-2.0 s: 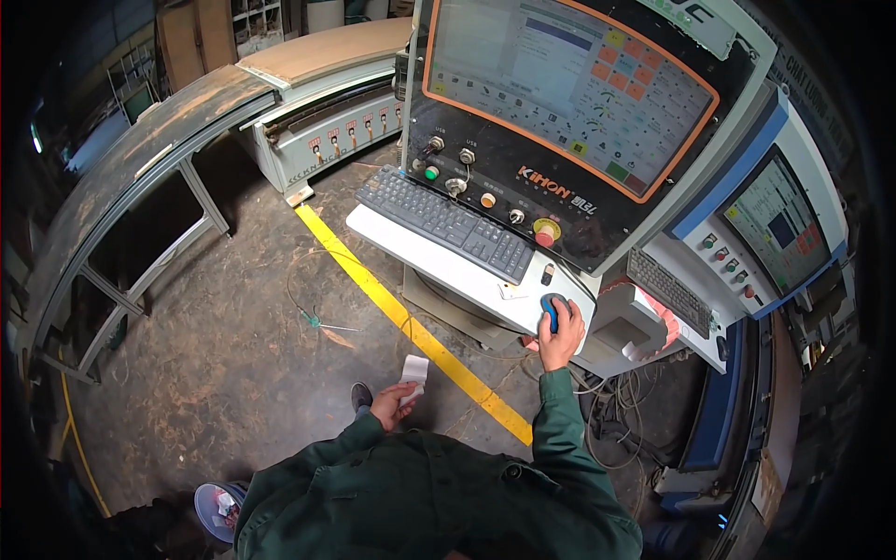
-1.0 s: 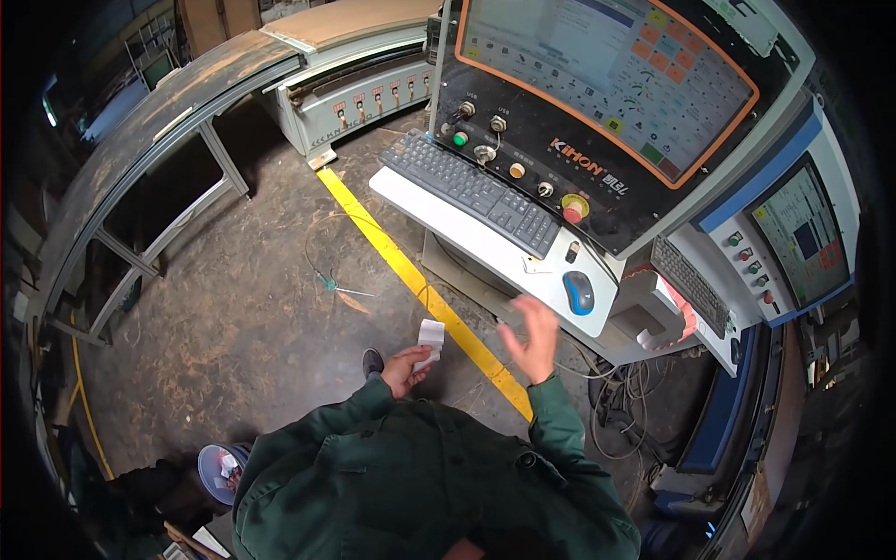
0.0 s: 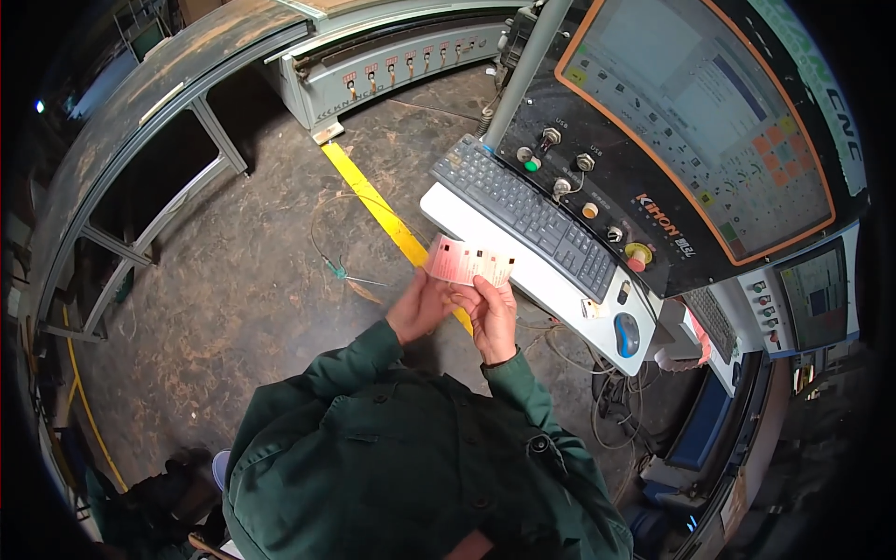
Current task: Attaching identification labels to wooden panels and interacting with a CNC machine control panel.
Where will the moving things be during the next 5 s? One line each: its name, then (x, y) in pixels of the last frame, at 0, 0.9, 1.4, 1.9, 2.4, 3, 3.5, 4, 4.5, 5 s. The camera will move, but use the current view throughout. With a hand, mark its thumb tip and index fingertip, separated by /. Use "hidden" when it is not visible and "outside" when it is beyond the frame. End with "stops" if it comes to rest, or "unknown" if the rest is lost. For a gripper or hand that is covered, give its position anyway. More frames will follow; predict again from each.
short pink label strip: (469, 263) (480, 227) (466, 234) stops
long pink label strip: (701, 340) (701, 340) (701, 340) (701, 340) (701, 340) (701, 340) (701, 341) (706, 367) (709, 366) (708, 385)
left hand: (418, 265)/(453, 258) (435, 170)/(452, 183) (425, 275)/(414, 291) (492, 371)/(487, 374) (664, 370)/(657, 368) (673, 287)/(657, 281) (675, 286)/(658, 283) (676, 287)/(659, 285) (665, 265)/(663, 269) (675, 362)/(669, 366)
right hand: (482, 279)/(479, 269) (494, 264)/(469, 267) (428, 398)/(429, 401) (447, 489)/(447, 487) (440, 503)/(448, 508) (657, 437)/(651, 434) (686, 355)/(681, 354) (699, 416)/(698, 419) (700, 437)/(699, 439) (696, 449)/(693, 453)

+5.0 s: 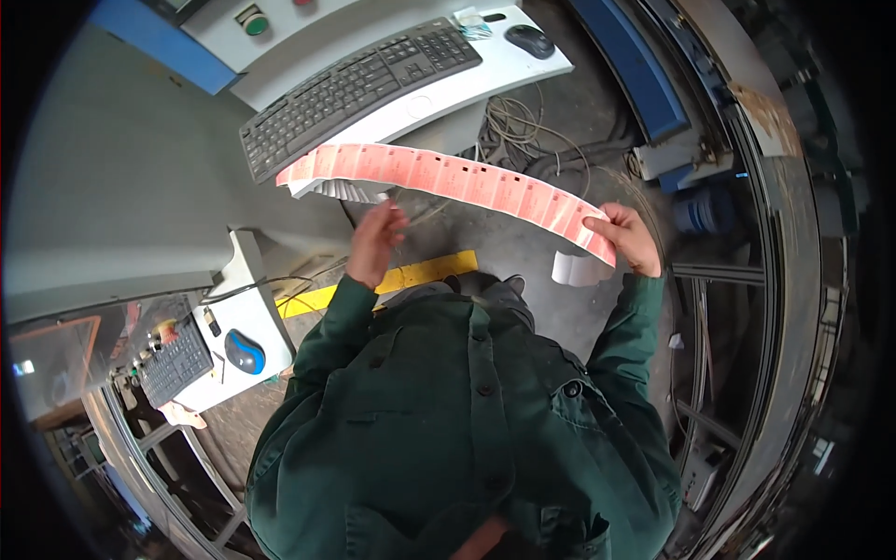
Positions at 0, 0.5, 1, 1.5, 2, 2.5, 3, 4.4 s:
long pink label strip: (441, 174) (500, 171) (545, 209) (528, 211) (510, 201) (480, 184) (464, 173) (437, 171)
left hand: (378, 206)/(392, 206) (468, 163)/(480, 162) (462, 172)/(475, 168) (452, 180)/(464, 181) (455, 180)/(464, 178) (460, 179)/(465, 178) unknown
right hand: (589, 222)/(594, 229) (614, 297)/(616, 289) (657, 304)/(668, 294) (657, 297)/(670, 289) (658, 293)/(671, 287) (668, 295)/(681, 292) (670, 288)/(684, 285) (672, 280)/(686, 278)

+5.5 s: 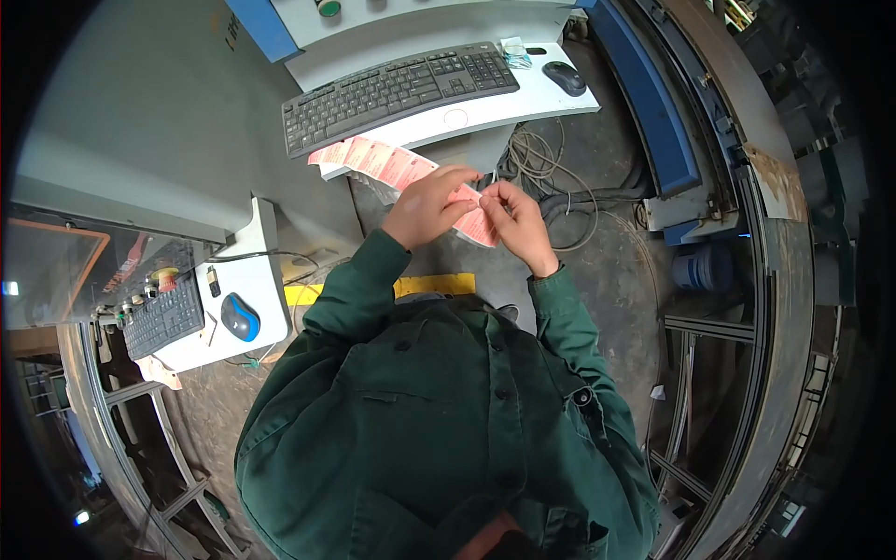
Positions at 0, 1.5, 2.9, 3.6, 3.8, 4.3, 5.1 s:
long pink label strip: (399, 168) (370, 171) (370, 171) (370, 171) (370, 171) hidden hidden
pink label strip section: hidden (619, 310) (689, 383) (692, 494) (703, 497) (699, 531) outside
left hand: (474, 198)/(472, 188) (615, 282)/(626, 254) (698, 379)/(695, 374) (700, 469)/(688, 467) (712, 493)/(700, 496) (713, 530)/(709, 531) outside
right hand: (485, 202)/(484, 205) (637, 307)/(632, 307) (689, 405)/(686, 405) (697, 498)/(694, 496) (704, 504)/(702, 502) (679, 546)/(677, 545) outside

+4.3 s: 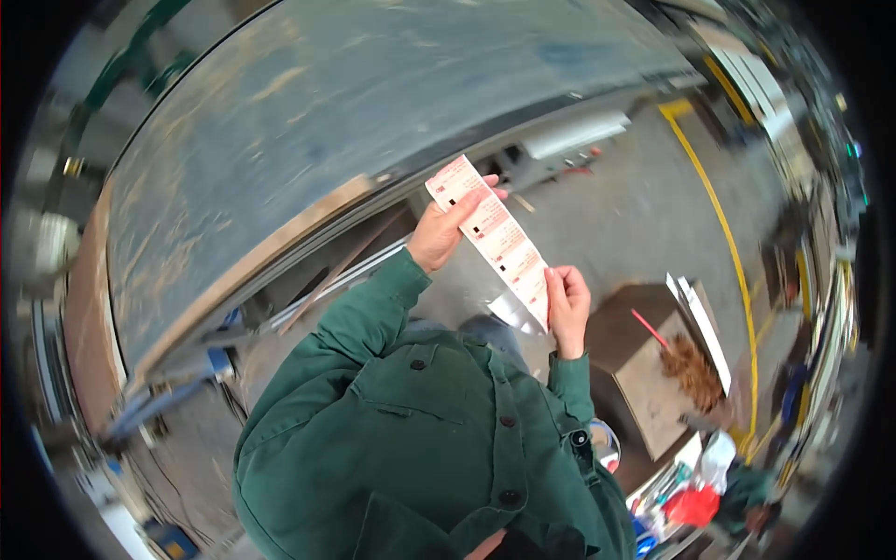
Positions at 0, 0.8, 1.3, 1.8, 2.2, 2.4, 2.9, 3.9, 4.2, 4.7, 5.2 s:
pink label strip section: (494, 235) (674, 125) (741, 153) (746, 114) (747, 78) (739, 64) (692, 11) outside outside outside outside
left hand: (477, 192)/(492, 179) (668, 95)/(667, 100) (745, 153)/(743, 158) (743, 97)/(742, 99) (736, 50)/(734, 51) (722, 35)/(720, 36) outside outside outside outside outside
right hand: (552, 268)/(549, 276) (698, 197)/(696, 202) (749, 185)/(747, 185) (755, 139)/(749, 136) (765, 116)/(765, 117) (761, 98)/(761, 99) (711, 20)/(709, 17) outside outside outside outside

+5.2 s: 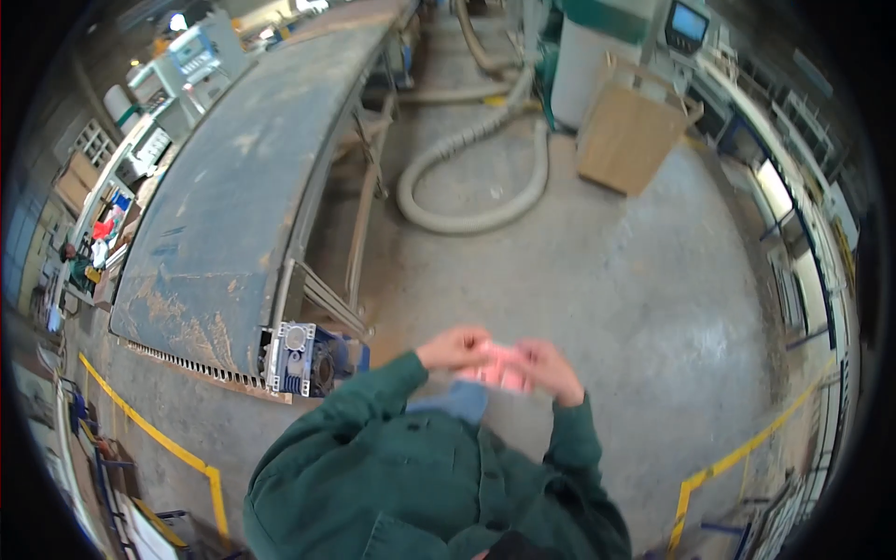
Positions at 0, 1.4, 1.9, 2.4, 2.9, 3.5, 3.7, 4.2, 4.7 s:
pink label strip section: (497, 368) (473, 85) (461, 42) (451, 21) (439, 12) (429, 8) (429, 12) (408, 11) (404, 13)
single pink label: hidden hidden hidden hidden hidden outside outside outside (381, 13)
left hand: (491, 356)/(487, 356) (468, 81)/(466, 85) (457, 39)/(456, 41) (448, 18)/(449, 20) (441, 10)/(442, 11) (432, 6)/(432, 7) (426, 11)/(425, 13) (414, 8)/(413, 11) (407, 10)/(407, 12)
right hand: (510, 357)/(513, 362) (478, 80)/(477, 85) (465, 40)/(465, 42) (456, 19)/(456, 20) (445, 9)/(443, 9) outside outside outside (379, 15)/(374, 13)

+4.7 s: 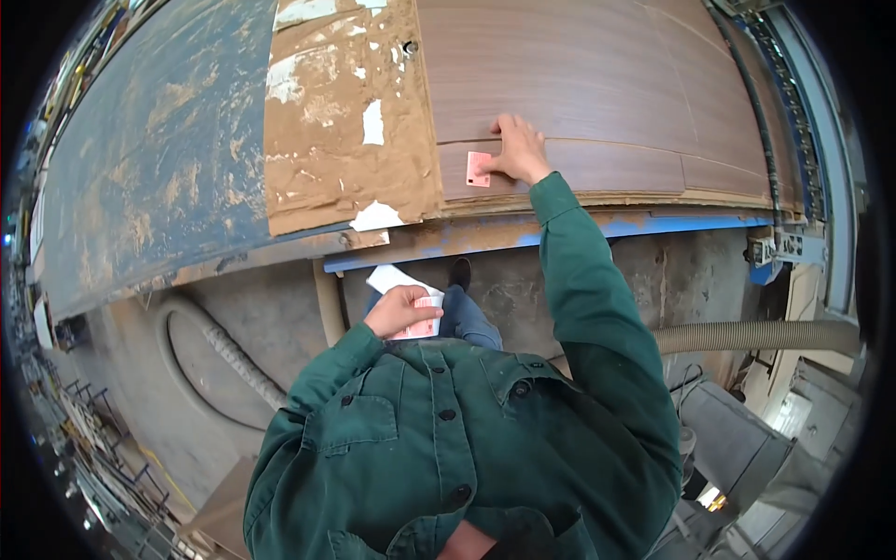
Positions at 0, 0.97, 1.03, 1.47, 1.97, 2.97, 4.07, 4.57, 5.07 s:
pink label strip section: (412, 305) (449, 327) (446, 327) (441, 347) (461, 347) (417, 319) (466, 288) (569, 288) (644, 277)
long thin wooden strip: (539, 232) (565, 237) (570, 234) (558, 258) (582, 273) (591, 247) (637, 233) (671, 239) (687, 238)
left hand: (438, 314)/(431, 314) (452, 313)/(447, 320) (453, 316)/(450, 323) (458, 314)/(459, 297) (468, 302)/(481, 289) (396, 273)/(413, 279) (454, 246)/(464, 252) (556, 249)/(563, 256) (634, 240)/(640, 245)
right hand: (480, 160)/(500, 131) (569, 234)/(570, 232) (568, 241)/(570, 239) (406, 287)/(412, 287) (464, 309)/(466, 285) (649, 240)/(637, 235) (677, 229)/(671, 226) (715, 229)/(708, 228) (725, 230)/(723, 221)

